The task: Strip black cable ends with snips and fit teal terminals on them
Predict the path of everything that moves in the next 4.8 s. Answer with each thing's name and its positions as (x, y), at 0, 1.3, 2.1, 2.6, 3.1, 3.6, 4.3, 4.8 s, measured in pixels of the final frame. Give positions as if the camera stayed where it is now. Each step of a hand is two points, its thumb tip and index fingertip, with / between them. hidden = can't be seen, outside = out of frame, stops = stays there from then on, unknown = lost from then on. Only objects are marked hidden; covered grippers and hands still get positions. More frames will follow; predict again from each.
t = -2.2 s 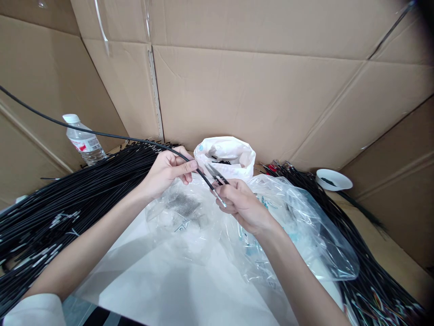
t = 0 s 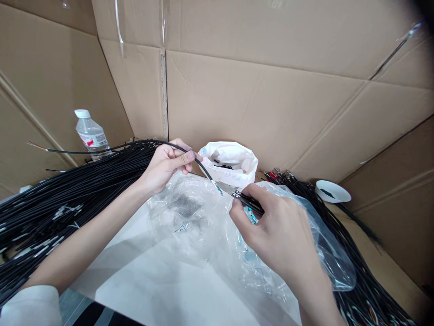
black cable with stripped ends: (136, 140) (133, 141) (130, 141) (130, 141) (135, 141) (170, 163) (183, 171) (179, 176)
black thread snips: (242, 197) (239, 195) (238, 196) (235, 199) (234, 194) (224, 282) (219, 274) (219, 274)
left hand: (203, 155)/(194, 164) (202, 156)/(187, 158) (203, 161)/(189, 165) (202, 163)/(190, 167) (199, 159)/(188, 163) (206, 179)/(198, 174) (247, 222)/(239, 209) (242, 226)/(231, 217)
right hand: (237, 202)/(243, 209) (229, 197)/(238, 209) (229, 199)/(248, 216) (229, 202)/(247, 220) (231, 197)/(240, 216) (223, 288)/(228, 291) (268, 252)/(264, 242) (251, 249)/(248, 251)

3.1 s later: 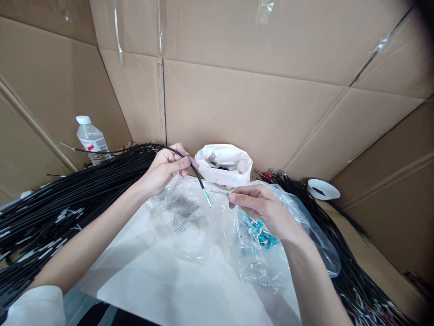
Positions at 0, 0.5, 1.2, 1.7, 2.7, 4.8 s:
black cable with stripped ends: (139, 146) (171, 165) (183, 172) (180, 176) (195, 173) (169, 187)
black thread snips: (229, 192) (223, 279) (221, 286) stops
left hand: (196, 160)/(186, 164) (203, 178)/(196, 174) (240, 215)/(233, 205) (236, 219)/(227, 212) (237, 219)/(230, 193) unknown
right hand: (226, 195)/(235, 212) (222, 282)/(226, 285) (260, 242)/(257, 234) (245, 240)/(243, 244) (236, 282)/(232, 260) (194, 225)/(194, 232)

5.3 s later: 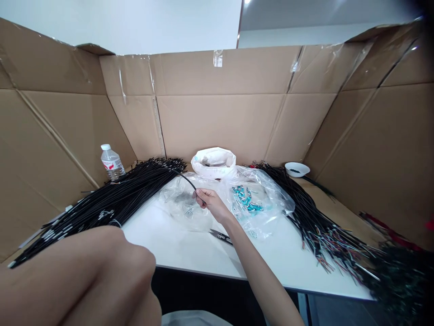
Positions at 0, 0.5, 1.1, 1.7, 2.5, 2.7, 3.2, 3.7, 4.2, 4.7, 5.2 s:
black cable with stripped ends: (180, 174) (187, 181) (150, 174) (149, 180) (155, 180) (155, 180) (156, 180) (154, 182) stops
right hand: (196, 188)/(195, 199) (200, 189)/(191, 198) (213, 187)/(205, 183) (208, 190)/(204, 187) (216, 187)/(218, 183) (216, 188)/(215, 183) (210, 193)/(210, 181) (204, 197)/(200, 183) (200, 197)/(198, 185) (215, 184)/(208, 187) (211, 185)/(208, 192)

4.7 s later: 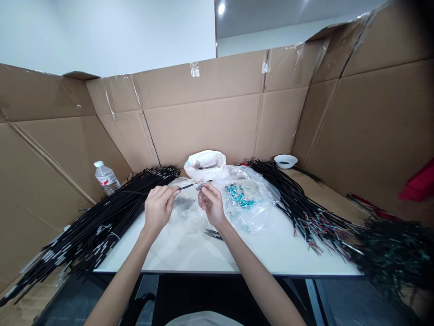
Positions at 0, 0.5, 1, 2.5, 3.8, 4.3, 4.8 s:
black cable with stripped ends: (141, 193) (141, 194) (181, 182) (183, 174) (153, 175) stops
left hand: (178, 192)/(180, 190) (178, 195)/(181, 191) (175, 182)/(177, 188) unknown
right hand: (201, 186)/(196, 190) (197, 188)/(196, 195) (202, 187)/(203, 196) (198, 169)/(201, 179) (199, 174)/(198, 175) (196, 172)/(197, 172) (196, 170)/(198, 172)

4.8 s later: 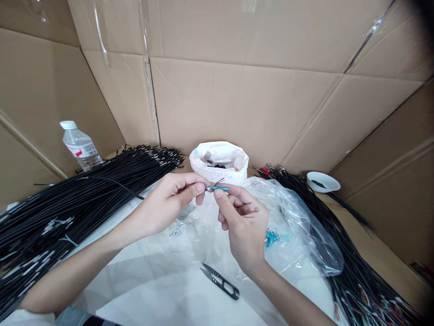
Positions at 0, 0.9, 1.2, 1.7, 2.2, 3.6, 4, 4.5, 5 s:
black cable with stripped ends: (125, 187) (119, 189) (117, 189) (110, 209) (103, 210) (113, 207) (117, 206) (120, 207) (115, 216)
left hand: (208, 185)/(203, 204) (209, 188)/(205, 208) (213, 194)/(205, 198) (212, 195)/(201, 215) (220, 207)/(202, 224) (207, 184)/(206, 193) (204, 184)/(207, 185) (205, 185)/(209, 188) (206, 189)/(204, 203)
right hand: (215, 190)/(216, 190) (216, 191)/(218, 195) (221, 186)/(229, 194) (223, 201)/(225, 201) (222, 211)/(225, 213) (219, 186)/(223, 186) (218, 186)/(224, 186) (220, 190)/(229, 177) (217, 195)/(237, 178)

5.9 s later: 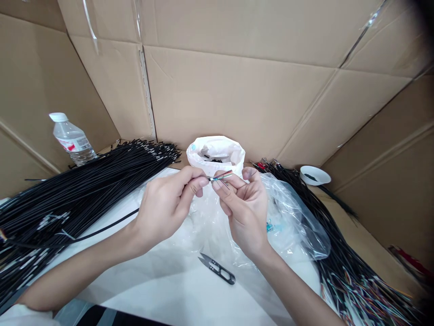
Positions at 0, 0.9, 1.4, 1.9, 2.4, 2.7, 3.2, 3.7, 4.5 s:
black cable with stripped ends: (108, 226) (81, 238) (191, 199) (211, 189) (192, 200) (191, 200) (192, 201) (192, 201) (199, 199)
black thread snips: (218, 269) (218, 269) (216, 268) (228, 264) (231, 234) (228, 222) (228, 216) (228, 214) (227, 212)
left hand: (202, 180)/(203, 188) (210, 177)/(205, 192) (216, 187)/(212, 197) (214, 186)/(205, 191) (214, 184)/(204, 196) (215, 184)/(206, 195) stops
right hand: (213, 181)/(244, 178) (221, 184)/(247, 176) (216, 271)/(215, 261) (225, 262)/(224, 268) (232, 230)/(224, 254) (230, 215)/(218, 236) (232, 208)/(220, 230) (229, 207)/(221, 230) (228, 209)/(223, 233)

